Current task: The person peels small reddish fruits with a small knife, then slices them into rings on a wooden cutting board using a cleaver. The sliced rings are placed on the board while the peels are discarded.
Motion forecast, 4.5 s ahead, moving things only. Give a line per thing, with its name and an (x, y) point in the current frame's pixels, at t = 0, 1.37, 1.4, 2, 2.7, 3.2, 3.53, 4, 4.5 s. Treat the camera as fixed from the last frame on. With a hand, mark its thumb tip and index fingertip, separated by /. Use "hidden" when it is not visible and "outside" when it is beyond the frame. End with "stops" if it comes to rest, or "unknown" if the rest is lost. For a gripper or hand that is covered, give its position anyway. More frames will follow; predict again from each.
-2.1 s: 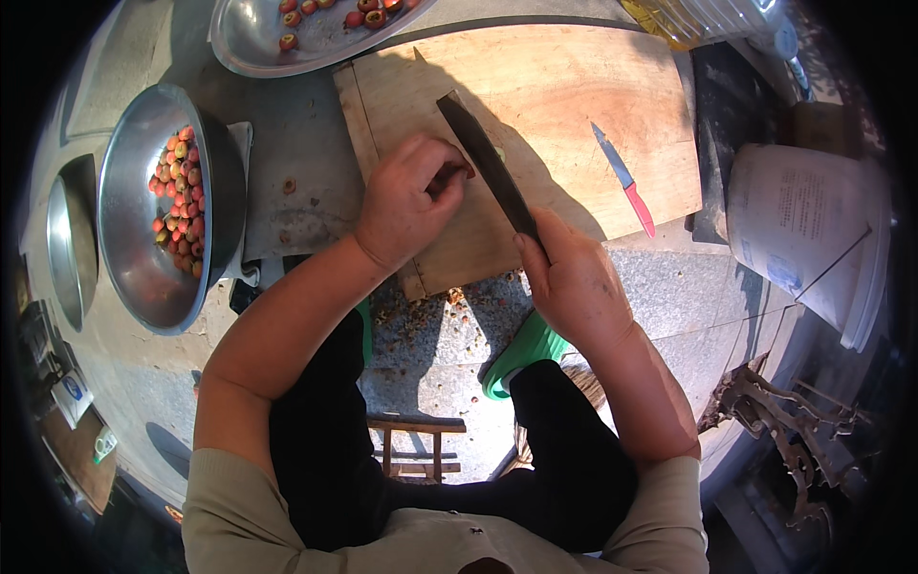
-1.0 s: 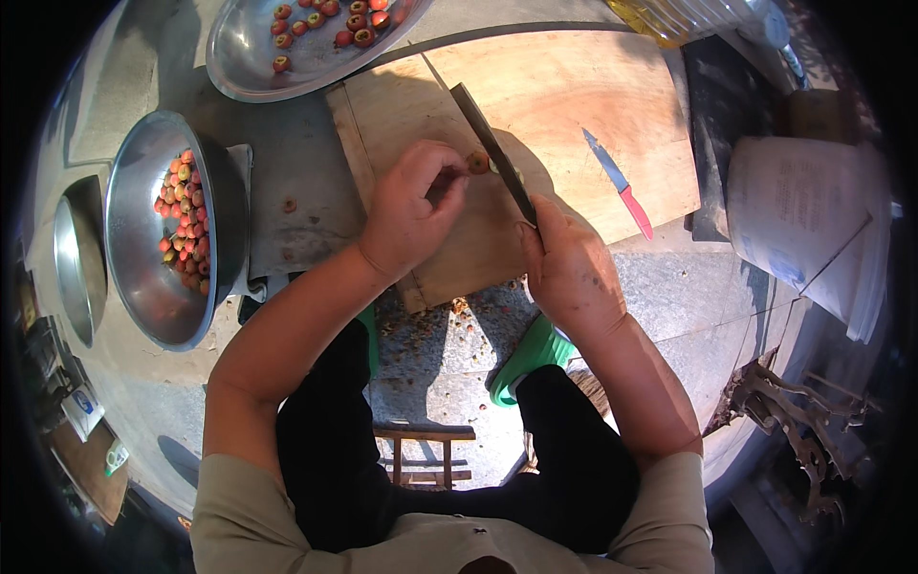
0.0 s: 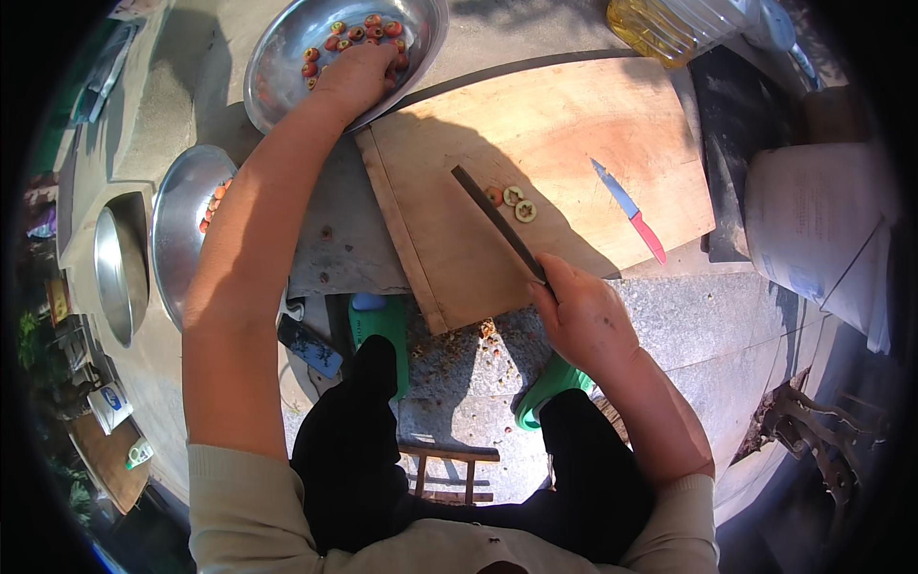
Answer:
dark cleaver: (498, 221) (498, 221) (497, 220) (491, 206) (476, 202) (494, 219) (491, 219) (495, 197) (499, 212)
small reddish fruit: (390, 72) (474, 220) (474, 219) (474, 218) (472, 219) (474, 220) (473, 219) (478, 219) hidden
left hand: (389, 79)/(389, 70) (478, 230)/(475, 216) (478, 231)/(476, 216) (476, 225)/(472, 215) (472, 224)/(472, 215) (474, 225)/(472, 216) (473, 225)/(470, 215) (475, 227)/(472, 215) (378, 73)/(377, 58)
right hand: (536, 288)/(541, 264) (532, 292)/(540, 280) (532, 290)/(538, 276) (525, 273)/(531, 262) (512, 267)/(520, 257) (531, 289)/(535, 274) (528, 286)/(533, 277) (526, 259)/(537, 254) (532, 278)/(539, 263)

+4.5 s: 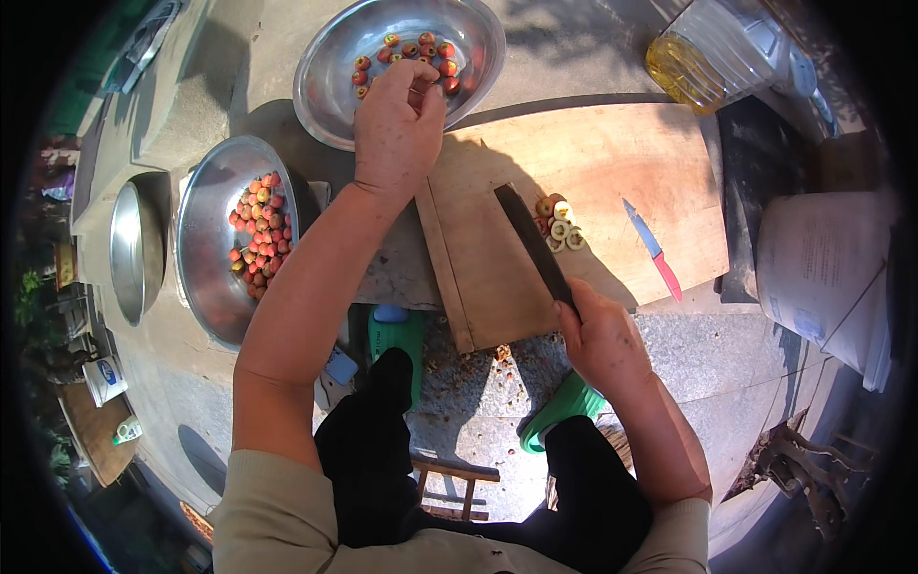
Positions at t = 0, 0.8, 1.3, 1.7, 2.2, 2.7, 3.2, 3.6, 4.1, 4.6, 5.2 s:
dark cleaver: (534, 241) (540, 235) (537, 246) (536, 247) (524, 223) (544, 245) (541, 243) (540, 255) (526, 231) (541, 253) (528, 240)
small reddish fruit: (450, 85) (500, 149) (514, 241) (513, 243) (513, 243) (517, 239) (516, 240) stops
left hand: (433, 93)/(433, 77) (492, 167)/(492, 144) (512, 251)/(510, 238) stops
right hand: (560, 306)/(567, 293) (562, 299)/(571, 294) (562, 316)/(566, 299) (562, 315)/(567, 296) (549, 286)/(563, 290) (566, 308)/(577, 307) (564, 310)/(573, 304) (567, 320)/(572, 307) (553, 294)/(562, 289) (568, 318)/(572, 304) (555, 303)/(564, 298)

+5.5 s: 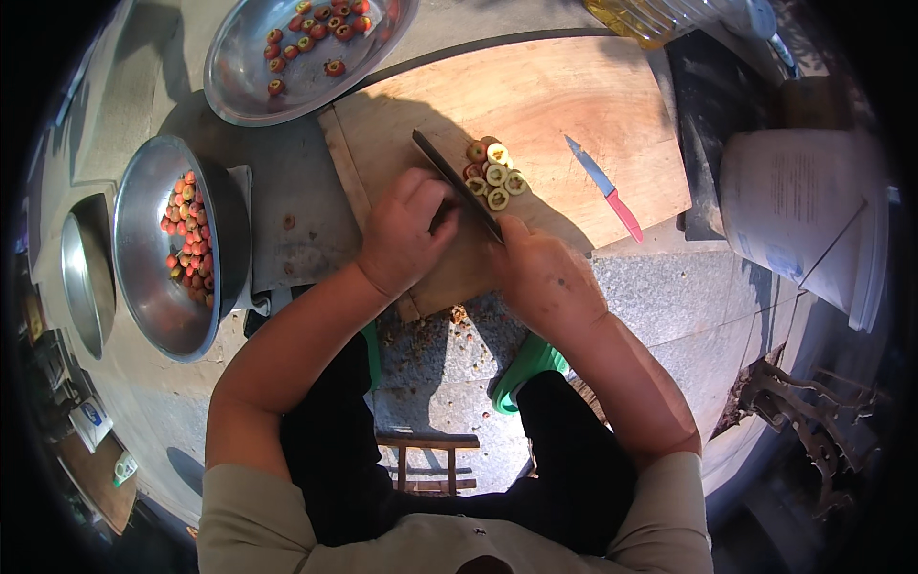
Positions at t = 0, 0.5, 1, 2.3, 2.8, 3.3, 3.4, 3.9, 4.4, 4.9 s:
dark cleaver: (456, 182) (488, 183) (469, 203) (460, 190) (450, 175) (468, 202) (469, 201) (454, 178) (464, 198) (437, 173)
small reddish fruit: (363, 24) (364, 8) outside (438, 192) stops
left hand: (449, 210)/(449, 196) (370, 34)/(369, 20) (365, 2)/outside (438, 199)/(439, 187) stops
right hand: (496, 248)/(509, 238) (518, 256)/(525, 228) (510, 270)/(516, 251) (498, 257)/(512, 253) (486, 236)/(498, 230) (507, 271)/(524, 268) (508, 272)/(524, 269) (491, 241)/(506, 241) (504, 264)/(512, 252) (478, 239)/(491, 229)

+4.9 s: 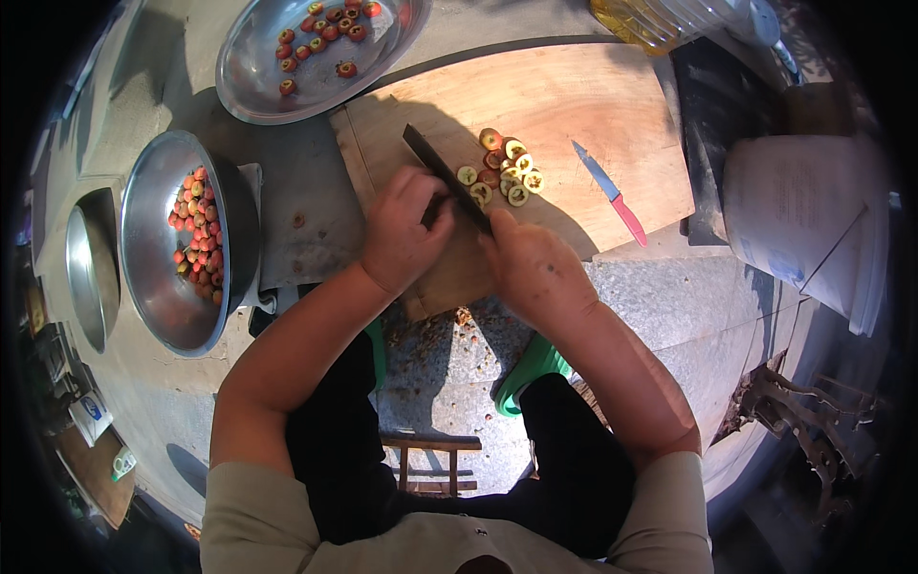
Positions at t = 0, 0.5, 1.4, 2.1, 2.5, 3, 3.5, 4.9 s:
dark cleaver: (446, 175) (487, 182) (483, 196) (474, 195) (456, 172) (471, 190) (463, 171) (481, 162)
small reddish fruit: (346, 69) (384, 105) (456, 178) (447, 188) (446, 186) (447, 188) (445, 186) hidden
left hand: (445, 203)/(443, 192) (388, 75)/(386, 56) (454, 184)/(453, 165) (442, 194)/(446, 180) (441, 192)/(444, 179) (443, 191)/(445, 181) (440, 193)/(442, 181) (374, 49)/(376, 39)
right hand: (485, 241)/(498, 231) (516, 251)/(525, 231) (509, 257)/(521, 253) (511, 262)/(520, 250) (490, 229)/(503, 226) (510, 254)/(520, 249) (496, 229)/(506, 223) (508, 229)/(519, 218)

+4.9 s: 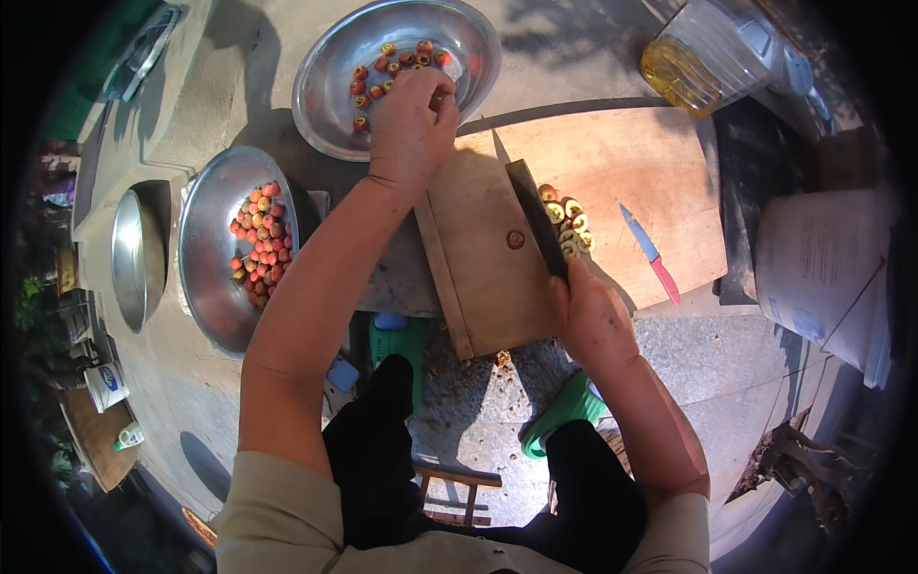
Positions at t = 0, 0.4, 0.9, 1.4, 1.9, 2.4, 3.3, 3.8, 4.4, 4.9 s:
dark cleaver: (536, 218) (532, 221) (509, 250) (539, 243) (530, 245) (519, 222) (515, 224) (526, 247) (530, 212) (506, 259)
small reddish fruit: hidden hidden (445, 60) (509, 234) (507, 238) (507, 238) (506, 240) (505, 241) (513, 236) hidden
left hand: (446, 100)/(448, 91) (427, 77)/(430, 74) (451, 61)/(444, 48) (499, 243)/(503, 234) (498, 246)/(503, 236) (500, 245)/(504, 234) (499, 246)/(503, 236) (500, 243)/(502, 235) (500, 244)/(501, 230) (425, 87)/(422, 76)
right hand: (556, 282)/(566, 273) (552, 284)/(563, 275) (542, 310)/(556, 306) (559, 306)/(573, 305) (558, 307)/(567, 303) (541, 279)/(551, 274) (542, 282)/(555, 285) (556, 310)/(569, 310) (553, 278)/(565, 274) (539, 317)/(549, 307)

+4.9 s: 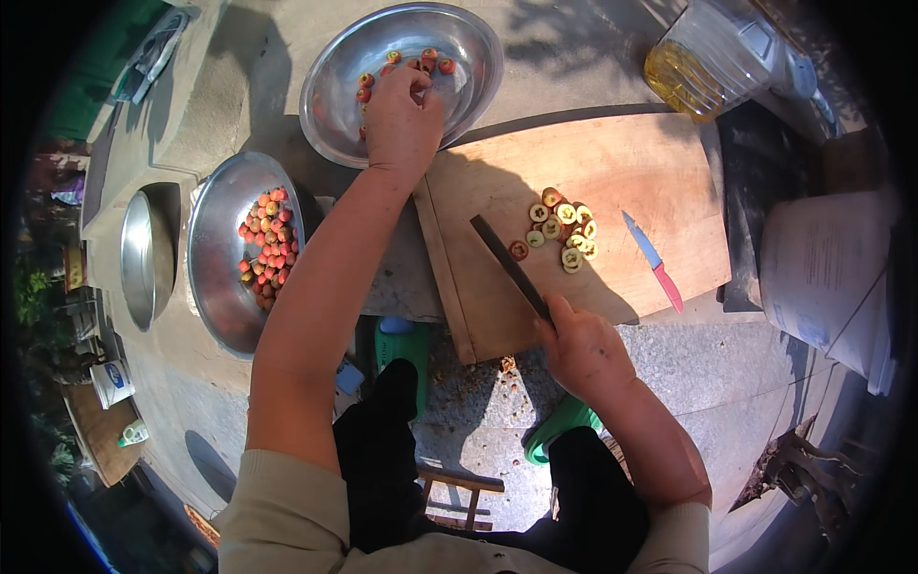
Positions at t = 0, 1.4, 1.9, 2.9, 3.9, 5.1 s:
dark cleaver: (509, 265) (530, 257) (519, 249) (514, 245) (519, 256) (534, 212)
small reddish fruit: hidden (501, 247) (501, 246) (498, 246) (496, 247) (533, 242)
left hand: (430, 95)/(427, 84) (498, 257)/(495, 248) (502, 254)/(497, 245) (497, 252)/(497, 244) (495, 252)/(494, 244) (517, 243)/(516, 233)
right hand: (541, 323)/(551, 313) (555, 319)/(567, 314) (546, 313)/(560, 313) (542, 308)/(558, 307) (550, 319)/(564, 319) (551, 283)/(564, 274)

